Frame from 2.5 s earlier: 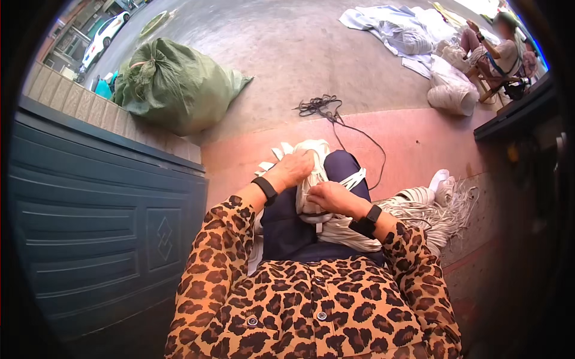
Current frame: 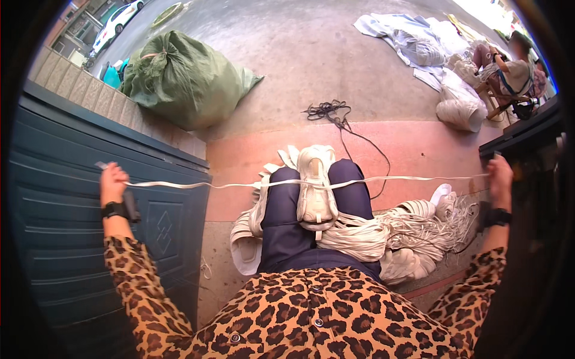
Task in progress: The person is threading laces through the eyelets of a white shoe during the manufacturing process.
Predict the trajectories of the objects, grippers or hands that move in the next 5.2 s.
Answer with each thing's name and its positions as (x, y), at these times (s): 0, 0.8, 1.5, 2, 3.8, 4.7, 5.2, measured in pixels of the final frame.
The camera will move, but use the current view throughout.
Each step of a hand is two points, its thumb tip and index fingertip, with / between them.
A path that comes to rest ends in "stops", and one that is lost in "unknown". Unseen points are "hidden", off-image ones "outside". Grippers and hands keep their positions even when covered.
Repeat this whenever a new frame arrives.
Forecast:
flat white shoelace: (314, 185) (315, 183) (314, 182) (315, 180) (335, 187) (307, 182) (332, 181)
left hand: (114, 160)/(111, 169) (300, 189)/(303, 189) (301, 183)/(296, 186) (305, 183)/(298, 185) (298, 179)/(300, 173) (296, 174)/(299, 172) (305, 175)/(309, 171)
right hand: (493, 154)/(490, 153) (334, 188)/(335, 188) (331, 190)/(330, 188) (333, 187)/(334, 185) (531, 137)/(529, 142) (310, 189)/(313, 190) unknown

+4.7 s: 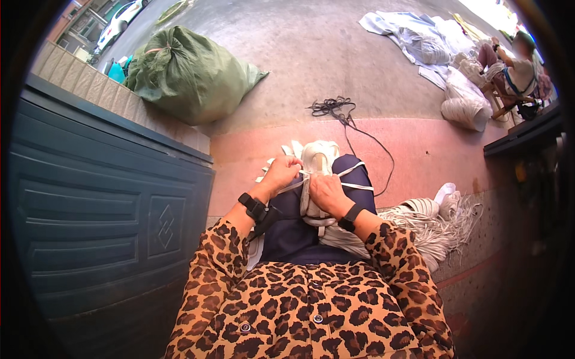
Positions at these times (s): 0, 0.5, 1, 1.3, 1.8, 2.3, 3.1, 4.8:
flat white shoelace: (310, 177) (335, 176) (329, 179) (323, 183) (321, 181) (316, 181) (318, 180) (338, 183)
left hand: (299, 169)/(302, 167) (308, 170)/(312, 166) (195, 101)/(188, 113) (118, 140)/(117, 146) (305, 184)/(307, 188) (297, 188)/(293, 191) (304, 184)/(299, 186) (313, 172)/(313, 172)

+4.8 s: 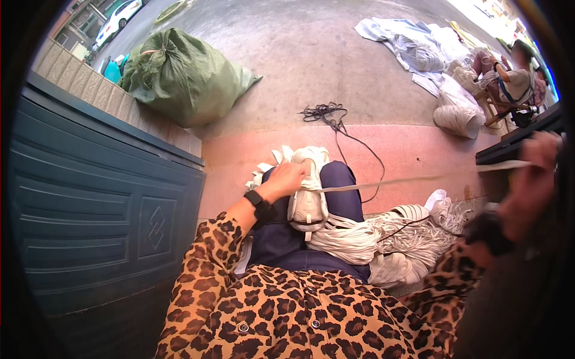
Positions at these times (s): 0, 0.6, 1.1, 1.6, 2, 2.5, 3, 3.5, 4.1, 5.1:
flat white shoelace: (323, 189) (327, 183) (314, 179) (361, 188) (310, 189) (307, 187) (305, 188) (306, 188) (306, 188) (316, 184)
left hand: (302, 178)/(302, 178) (293, 186)/(290, 187) (289, 178)/(290, 177) (315, 181)/(320, 184) (154, 140)/(153, 145) (289, 190)/(292, 192) (286, 192)/(289, 196) (285, 196)/(287, 197) (288, 192)/(286, 193) (305, 187)/(304, 186)
right hand: (555, 142)/(555, 153) (302, 197)/(302, 197) (359, 153)/(362, 168) unknown

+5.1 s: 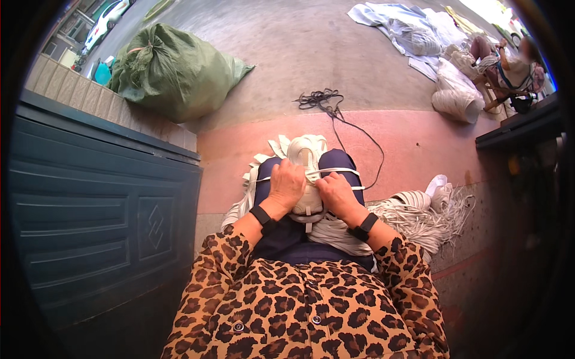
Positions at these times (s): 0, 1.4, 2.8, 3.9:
flat white shoelace: (314, 174) (327, 185) (311, 181) (328, 184)
left hand: (303, 178)/(302, 177) (308, 178)/(311, 175) (290, 175)/(291, 174) (313, 187)/(310, 188)
right hand: (322, 189)/(320, 186) (337, 191)/(340, 193) (304, 192)/(305, 192) (528, 162)/(526, 172)

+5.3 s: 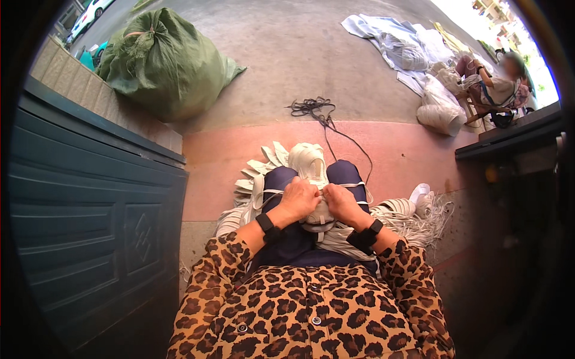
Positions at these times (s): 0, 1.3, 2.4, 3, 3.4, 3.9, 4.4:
flat white shoelace: (321, 186) (323, 189) (332, 184) (321, 188) (312, 178) (324, 196) (315, 193)
left hand: (317, 200)/(315, 195) (312, 195)/(313, 194) (315, 195)/(311, 194) (314, 193)/(315, 189) (312, 189)/(310, 188) (137, 151)/(133, 156) (281, 178)/(282, 182)
right hand: (328, 196)/(327, 196) (332, 193)/(328, 193) (326, 201)/(321, 199) (335, 202)/(337, 201) (324, 198)/(323, 197) (443, 199)/(442, 197) (331, 194)/(331, 177)

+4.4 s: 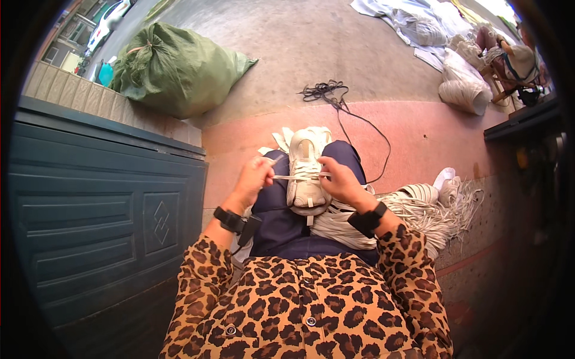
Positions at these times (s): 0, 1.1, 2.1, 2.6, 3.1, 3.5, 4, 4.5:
flat white shoelace: (305, 175) (326, 174) (305, 176) (308, 174) (307, 174) (308, 173) (308, 174) (343, 173)
left hand: (269, 161)/(271, 165) (319, 174)/(318, 171) (191, 144)/(190, 149) (237, 162)/(241, 164) (288, 182)/(285, 182) (288, 182)/(288, 184) (296, 189)/(292, 184) (331, 175)/(333, 163)
right hand: (323, 176)/(322, 158) (323, 169)/(322, 159) (337, 182)/(336, 185) (327, 181)/(327, 178) (328, 183)/(328, 182) (326, 183)/(327, 183) (322, 181)/(325, 181) (324, 188)/(325, 183)

